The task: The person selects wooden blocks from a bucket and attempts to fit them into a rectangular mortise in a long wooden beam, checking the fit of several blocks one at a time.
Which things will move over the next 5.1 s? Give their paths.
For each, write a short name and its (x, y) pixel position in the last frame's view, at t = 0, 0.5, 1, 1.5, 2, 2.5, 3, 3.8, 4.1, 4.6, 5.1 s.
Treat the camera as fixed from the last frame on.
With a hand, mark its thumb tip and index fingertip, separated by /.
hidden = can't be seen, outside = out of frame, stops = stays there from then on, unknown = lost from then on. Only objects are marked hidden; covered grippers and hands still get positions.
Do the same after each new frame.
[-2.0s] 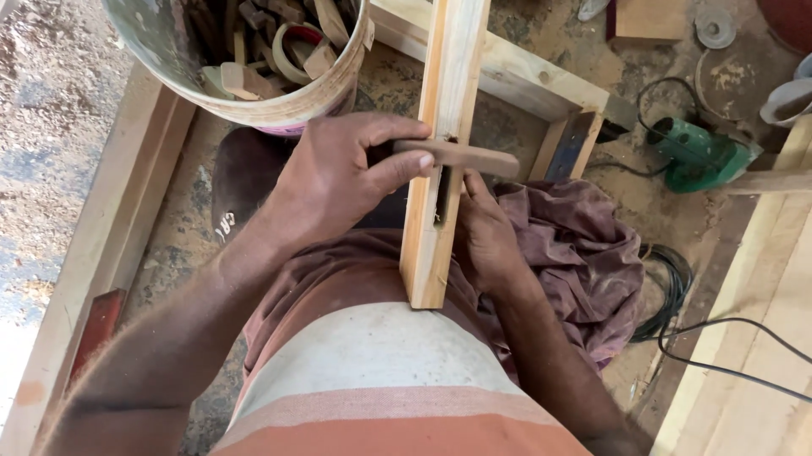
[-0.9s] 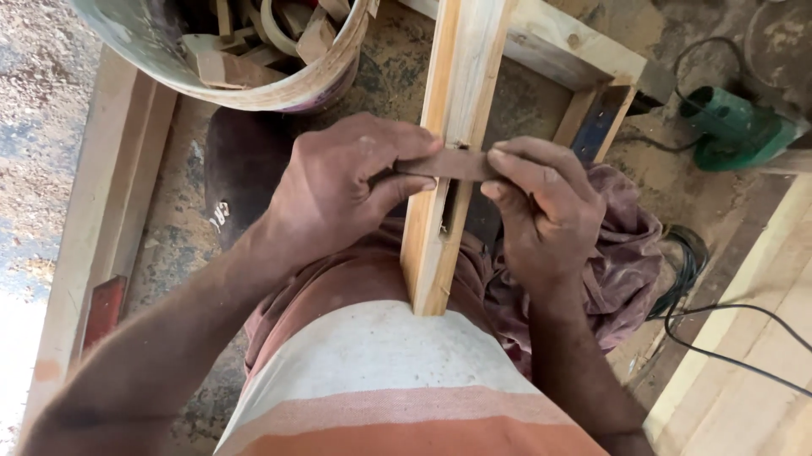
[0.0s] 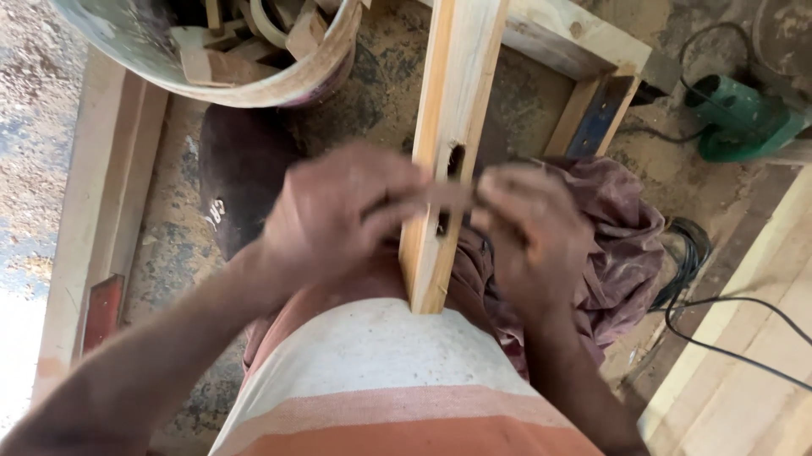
long wooden beam with mortise slots: (453, 124) (453, 124) (451, 116) (458, 131) (460, 113) (457, 93) (495, 78) outside outside (495, 44) (482, 52)
small dark wooden block tool: (447, 198) (447, 155) (554, 133) (524, 182) hidden hidden hidden (500, 263) (498, 254) stops
left hand: (426, 208)/(422, 182) (425, 175)/(424, 137) (405, 166)/(416, 155) (421, 188)/(436, 155) (430, 193)/(441, 151) (433, 220)/(435, 137) (430, 147)/(474, 76) (433, 187)/(438, 126) (432, 209)/(440, 131) (433, 224)/(442, 140) (425, 228)/(437, 145)
right hand: (474, 197)/(481, 182) (471, 166)/(484, 146) (543, 151)/(539, 124) (513, 199)/(516, 175) (486, 208)/(486, 190) (491, 198)/(477, 179) (463, 218)/(512, 171) (470, 284)/(530, 244) (474, 274)/(525, 234) (475, 268)/(526, 229) (473, 267)/(529, 229)

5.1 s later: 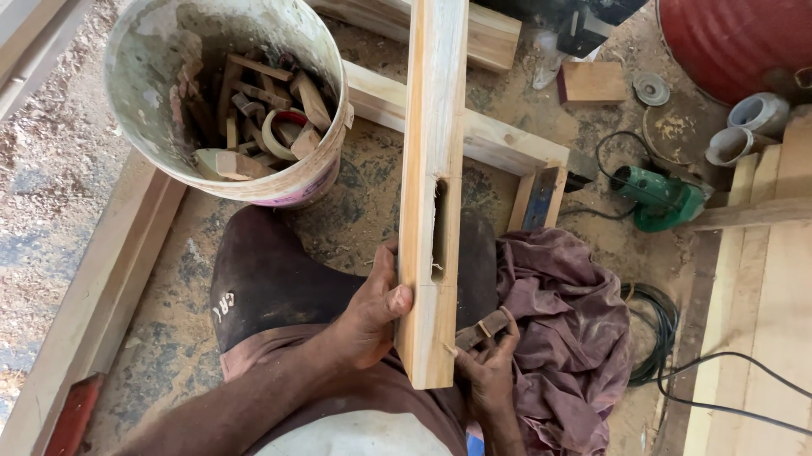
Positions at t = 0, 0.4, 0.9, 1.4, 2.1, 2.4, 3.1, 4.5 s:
long wooden beam with mortise slots: (431, 171) (443, 171) (437, 166) (422, 161) (378, 110) (288, 119) (311, 196) (293, 195)
small dark wooden block tool: (480, 332) (490, 324) (489, 319) (470, 315) (439, 251) (369, 162) (351, 133) (367, 202)
left hand: (404, 292)/(416, 235) (408, 288)/(422, 241) (395, 292)/(412, 247) (385, 279)/(404, 247) (303, 274)/(347, 278) (233, 326)/(279, 354) (238, 418)/(283, 388) (174, 356)/(204, 354)
right hand: (455, 347)/(504, 312) (463, 343)/(505, 306) (462, 337)/(494, 306) (480, 313)/(481, 296) (453, 218)/(438, 198) (370, 117)/(350, 99) (316, 57)/(306, 91) (350, 145)/(329, 151)

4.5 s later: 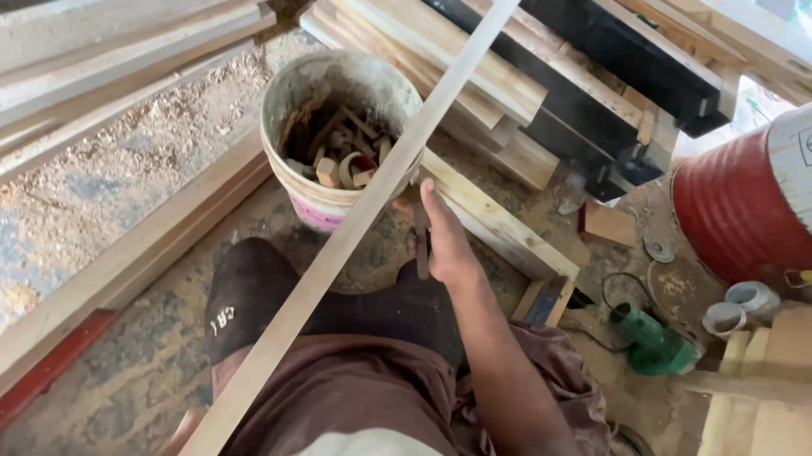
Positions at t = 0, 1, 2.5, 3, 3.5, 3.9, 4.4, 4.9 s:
long wooden beam with mortise slots: (362, 215) (342, 190) (400, 131) (401, 126) (397, 136) (400, 133) (401, 141) (404, 147)
small dark wooden block tool: (421, 234) (349, 323) hidden hidden (464, 23) (452, 30) (473, 7) outside
left hand: (218, 307)/(230, 323) (251, 268)/(229, 232) (380, 174)/(372, 116) (380, 165)/(373, 111) (379, 174)/(373, 119) (379, 176)/(373, 118) (377, 181)/(373, 122) (373, 196)/(369, 128)
right hand: (430, 185)/(404, 191) (322, 309)/(327, 290) unknown

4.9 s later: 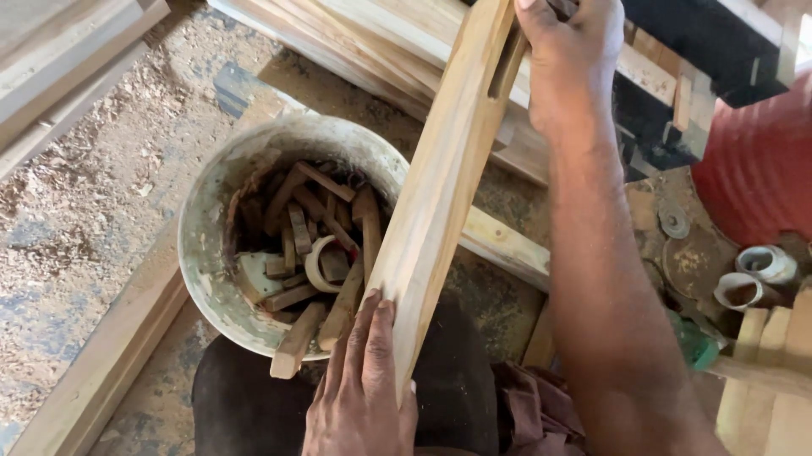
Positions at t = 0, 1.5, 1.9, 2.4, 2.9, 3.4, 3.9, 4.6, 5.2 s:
long wooden beam with mortise slots: (419, 253) (427, 238) stops
small dark wooden block tool: (558, 6) (545, 180) (498, 68) (501, 70) (502, 73) (495, 82) (520, 22) (494, 130) (542, 28)
left hand: (404, 388)/(377, 285) (437, 220)/(452, 174) (455, 54)/(453, 17) (471, 82)/(489, 34) (474, 71)/(491, 25) (467, 77)/(488, 35) (495, 30)/outside (464, 130)/(482, 89) (511, 38)/outside
right hand: outside (512, 207)/(506, 160) (574, 89)/(558, 63) (526, 85)/(536, 62) (526, 90)/(537, 65) (532, 89)/(537, 64) (540, 50)/(553, 20) (514, 146)/(528, 113) (561, 57)/(575, 35)

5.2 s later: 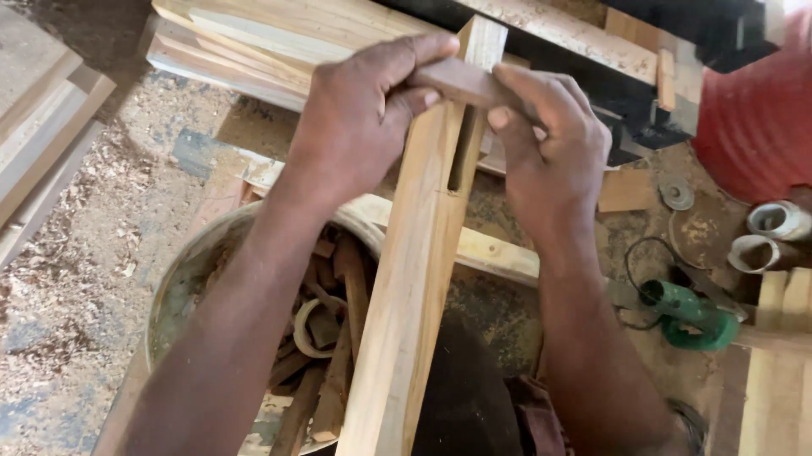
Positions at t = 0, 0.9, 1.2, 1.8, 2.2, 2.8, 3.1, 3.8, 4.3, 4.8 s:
long wooden beam with mortise slots: (410, 291) (426, 284) (414, 285) (402, 300) (408, 313) (410, 422) (409, 394) (408, 418) (423, 404) (437, 388)
small dark wooden block tool: (467, 84) (492, 138) (444, 167) (512, 92) (474, 326) (478, 402) (480, 435) (530, 309) (493, 285) (495, 245)
left hand: (437, 100)/(450, 52) (451, 322)/(388, 223) (432, 318)/(384, 216) (427, 330)/(373, 230) (430, 357)/(376, 269) (448, 432)/(363, 337) outside/(423, 394) outside/(378, 423) (440, 419)/(420, 350) (443, 413)/(424, 350)
right hand: (492, 109)/(504, 82) (506, 151)/(498, 121) (446, 179)/(454, 159) (519, 110)/(507, 99) (461, 325)/(452, 328) (451, 434)/(458, 399) outside/(468, 415) (546, 333)/(531, 290) (506, 304)/(514, 272) (498, 255)/(519, 235)

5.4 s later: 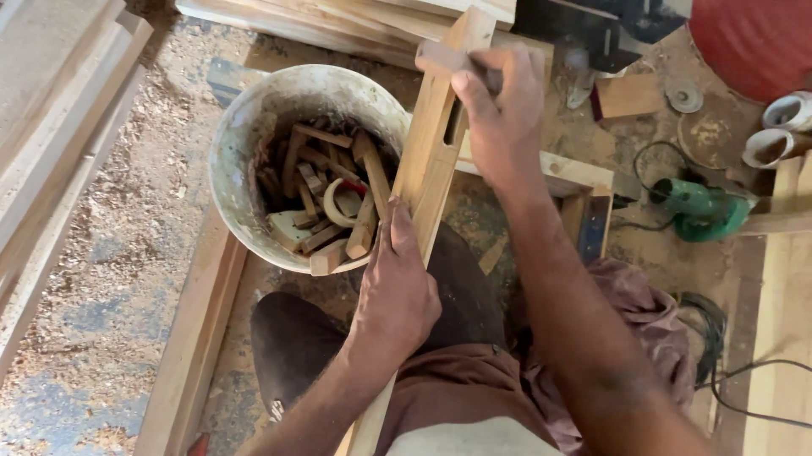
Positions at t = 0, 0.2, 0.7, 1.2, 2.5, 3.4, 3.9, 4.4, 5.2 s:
long wooden beam with mortise slots: (416, 234) (416, 227) (421, 229) (418, 240) (418, 240) (418, 240) (421, 247) (430, 253) (343, 384)
small dark wooden block tool: (459, 66) (448, 113) (630, 15) (448, 182) (456, 151) (475, 86) (569, 171) (533, 258) (512, 283)
left hand: (419, 272)/(393, 203) (417, 273)/(391, 204) (431, 283)/(396, 207) (421, 171)/(421, 156) (426, 147)/(443, 124) (449, 103)/(464, 63) (441, 358)/(380, 261) (418, 345)/(393, 271) (349, 420)/(315, 392)
right hand: (456, 85)/(476, 72) (451, 111)/(472, 99) outside (433, 225)/(464, 152) (479, 159)/(485, 137) (504, 97)/(508, 74) (570, 183)/(564, 161) (523, 264)/(530, 243) (488, 286)/(488, 278)

